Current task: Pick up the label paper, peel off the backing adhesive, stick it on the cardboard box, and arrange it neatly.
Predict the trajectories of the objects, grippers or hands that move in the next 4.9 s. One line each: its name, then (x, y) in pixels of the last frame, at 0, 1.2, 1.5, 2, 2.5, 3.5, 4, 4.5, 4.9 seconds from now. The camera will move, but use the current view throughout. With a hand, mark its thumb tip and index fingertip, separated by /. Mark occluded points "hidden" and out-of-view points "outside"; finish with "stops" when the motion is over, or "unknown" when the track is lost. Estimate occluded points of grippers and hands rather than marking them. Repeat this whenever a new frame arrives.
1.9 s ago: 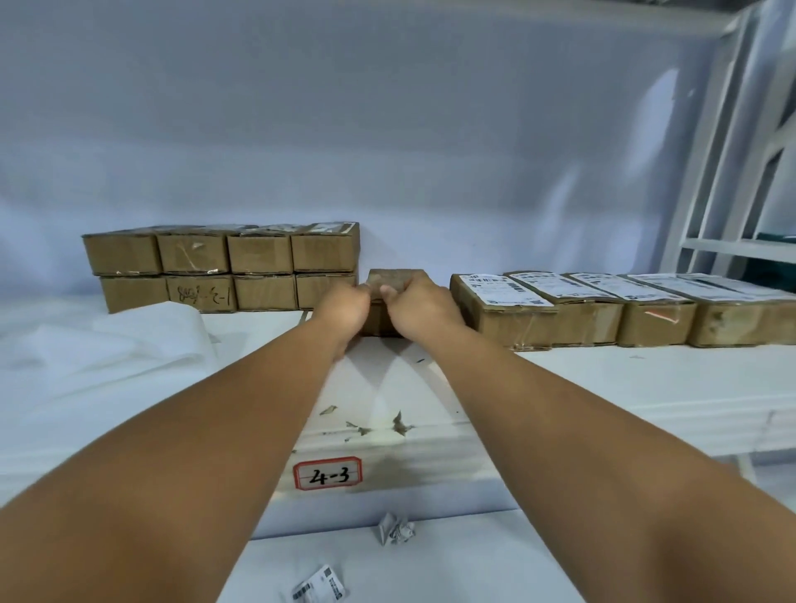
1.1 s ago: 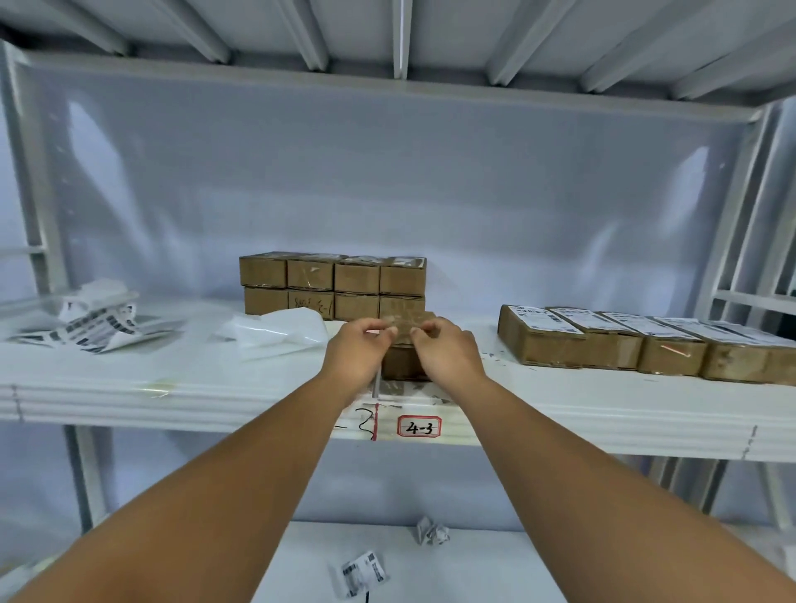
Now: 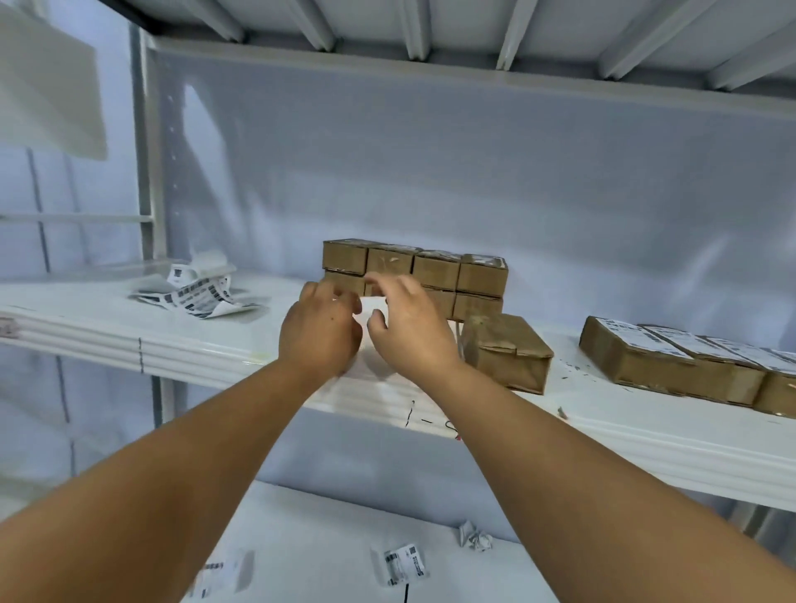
white printed shipping label: hidden hidden hidden (252, 306) (258, 301) (266, 291) (262, 296) (259, 302) (266, 289)
curled strip of printed labels: (197, 292) (209, 292) (213, 294) (199, 292) (199, 293) (193, 291) (195, 292) (191, 292) (205, 298)
left hand: (343, 317)/(352, 302) (221, 296)/(196, 281) (208, 285)/(209, 292) (233, 304)/(231, 304) (227, 307)/(241, 300) (164, 288)/(132, 262) (242, 290)/(240, 284) (216, 287)/(225, 291) (213, 295)/(218, 280)
right hand: (378, 308)/(365, 277) (268, 316)/(248, 310) (240, 299)/(250, 296) (255, 278)/(253, 260) (269, 274)/(267, 275) (284, 280)/(291, 263) (280, 283)/(281, 279) (286, 287)/(277, 283) (282, 266)/(282, 266)

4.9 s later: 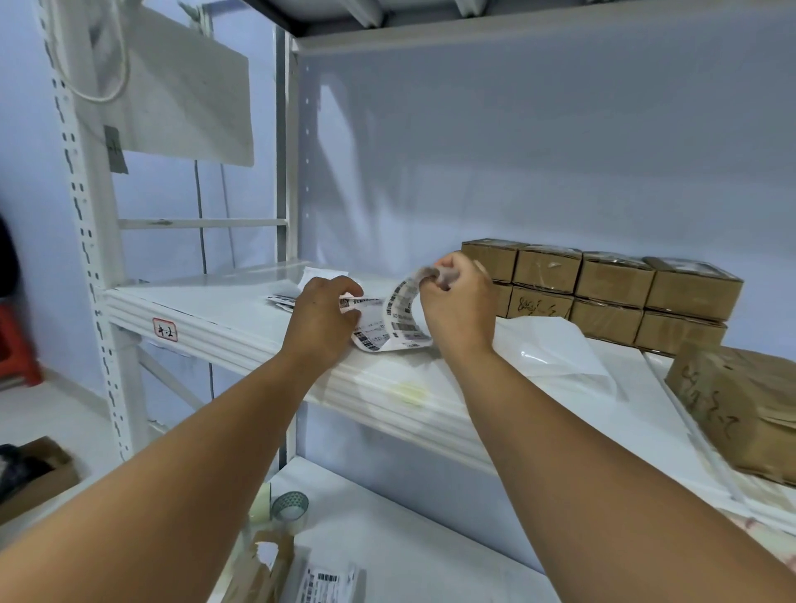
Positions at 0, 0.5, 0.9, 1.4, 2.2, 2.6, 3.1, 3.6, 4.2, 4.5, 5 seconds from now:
white printed shipping label: (410, 302) (417, 271) (407, 280) (403, 280) (504, 263) (510, 271) (376, 220) (529, 249) (751, 273) outside outside
curled strip of printed labels: (348, 313) (353, 316) (330, 292) (339, 299) (313, 295) stops
blank white backing sheet: hidden hidden hidden hidden hidden (562, 295) (595, 287) hidden hidden hidden hidden
left hand: (351, 306)/(356, 288) (335, 304)/(340, 255) (303, 298)/(295, 256) (344, 282)/(329, 273) (478, 305)/(469, 291) (514, 296)/(504, 294) (371, 250)/(375, 245) (493, 278)/(508, 271) (713, 281)/(763, 300) outside (760, 361)/(792, 326)
right hand: (430, 275)/(431, 275) (426, 267)/(431, 268) (419, 280)/(420, 283) (415, 283)/(418, 286) (508, 286)/(500, 290) (557, 311)/(545, 316) (650, 322)/(664, 318) (596, 280)/(595, 303) (745, 292)/(730, 254) outside outside

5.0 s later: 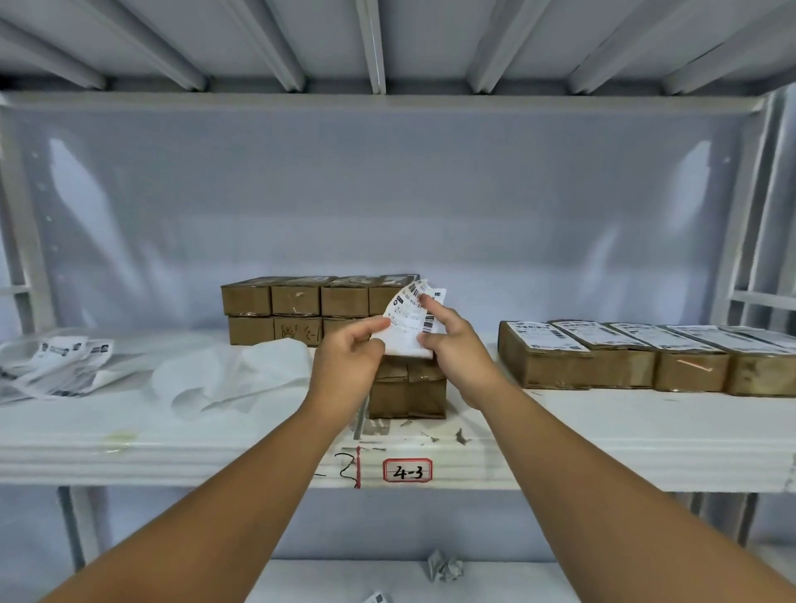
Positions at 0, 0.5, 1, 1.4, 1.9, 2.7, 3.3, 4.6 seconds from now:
white printed shipping label: (412, 318) (411, 325) (412, 331) (410, 329) (411, 330) (406, 333) (406, 329) (412, 343)
left hand: (373, 343)/(390, 318) (380, 349)/(396, 330) (388, 353)/(403, 332) (391, 353)/(396, 326) (388, 341)/(396, 328) (388, 353)/(390, 326) (388, 356)/(399, 344) (373, 353)/(395, 349)
right hand: (422, 340)/(418, 297) (422, 352)/(418, 308) (421, 360)/(405, 324) (424, 359)/(410, 321) (421, 360)/(408, 321) (420, 360)/(394, 330) (398, 360)/(389, 346) (440, 338)/(437, 324)

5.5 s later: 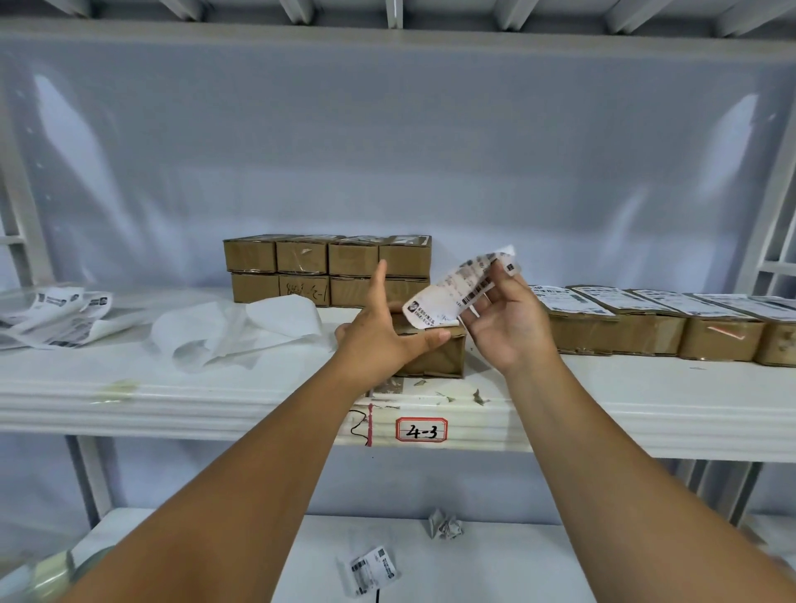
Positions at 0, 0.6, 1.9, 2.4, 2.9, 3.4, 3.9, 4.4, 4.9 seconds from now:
white printed shipping label: (459, 290) (468, 253) (431, 283) (433, 282) (433, 282) (431, 284) (431, 286) (433, 300) (431, 302)
left hand: (451, 326)/(383, 254) (418, 289)/(408, 278) (416, 309)/(420, 314) (413, 316)/(425, 308) (406, 316)/(425, 310) (401, 321)/(428, 311) (403, 319)/(430, 310) (403, 317)/(424, 305) (403, 315)/(418, 301)
right hand: (483, 266)/(485, 260) (472, 284)/(470, 248) (437, 310)/(434, 266) (436, 315)/(439, 259) (436, 313)/(437, 258) (445, 320)/(437, 258) (439, 321)/(436, 265) (439, 313)/(465, 244) (464, 307)/(445, 301)

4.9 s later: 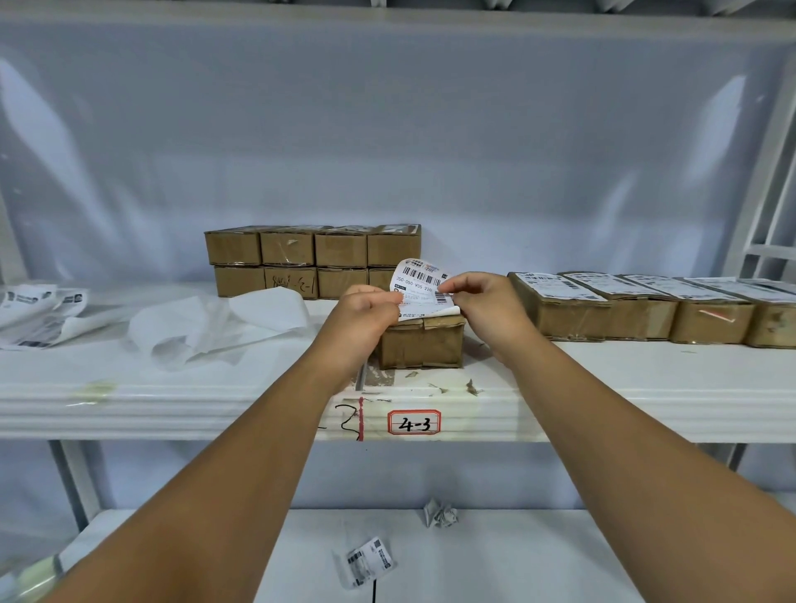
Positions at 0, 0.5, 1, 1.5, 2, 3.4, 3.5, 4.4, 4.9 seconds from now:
white printed shipping label: (422, 291) (424, 286) (425, 295) (426, 293) (435, 270) (427, 275) (426, 275) (423, 275) (429, 287)
left hand: (393, 305)/(408, 291) (395, 304)/(405, 286) (395, 306)/(420, 281) (433, 316)/(420, 281) (429, 307)/(390, 249) (410, 301)/(418, 308) (408, 298)/(416, 305) (407, 298)/(414, 303) (430, 325)/(438, 302)
right hand: (456, 295)/(436, 290) (454, 285)/(436, 282) (445, 298)/(435, 278) (446, 295)/(433, 267) (455, 277)/(453, 246) (443, 289)/(442, 254) (445, 290)/(435, 261) (446, 295)/(427, 268) (440, 293)/(427, 289)

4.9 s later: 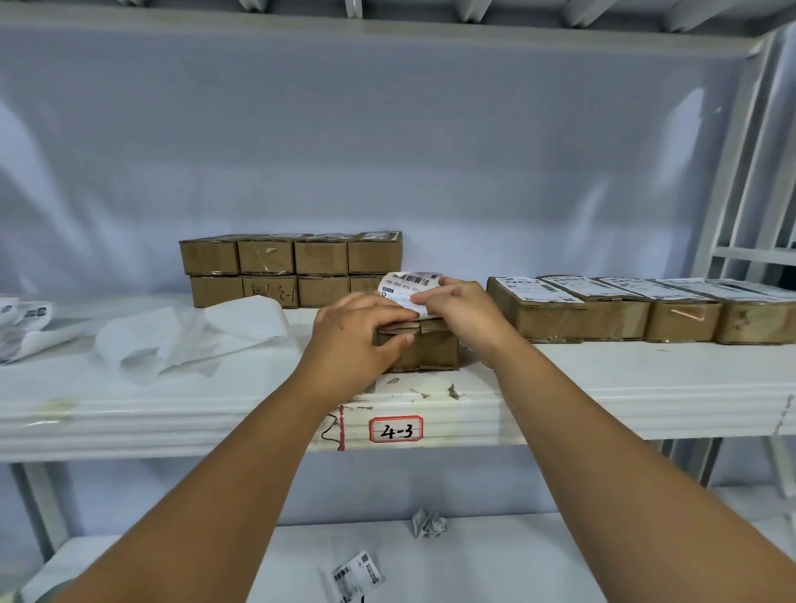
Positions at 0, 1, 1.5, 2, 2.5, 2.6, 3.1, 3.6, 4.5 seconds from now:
small brown cardboard box: (423, 342) (423, 342) (423, 342) (423, 342) (423, 342) (423, 342) (412, 334) (413, 323) (482, 308)
white printed shipping label: (409, 292) (406, 301) (407, 308) (410, 312) (405, 309) (406, 307) (403, 306) (407, 301) (472, 289)
left hand: (411, 330)/(418, 307) (395, 319)/(398, 292) (388, 296)/(400, 284) (402, 308)/(412, 292) (413, 319)/(413, 291) (408, 315)/(412, 293) (408, 321)/(399, 282) (401, 311)/(397, 293) (468, 314)/(455, 287)
right hand: (420, 299)/(408, 294) (423, 310)/(408, 293) (427, 312)/(404, 294) (425, 310)/(398, 301) (416, 322)/(396, 296) (415, 324)/(396, 294) (417, 313)/(405, 290) (430, 312)/(416, 290) (518, 321)/(509, 310)

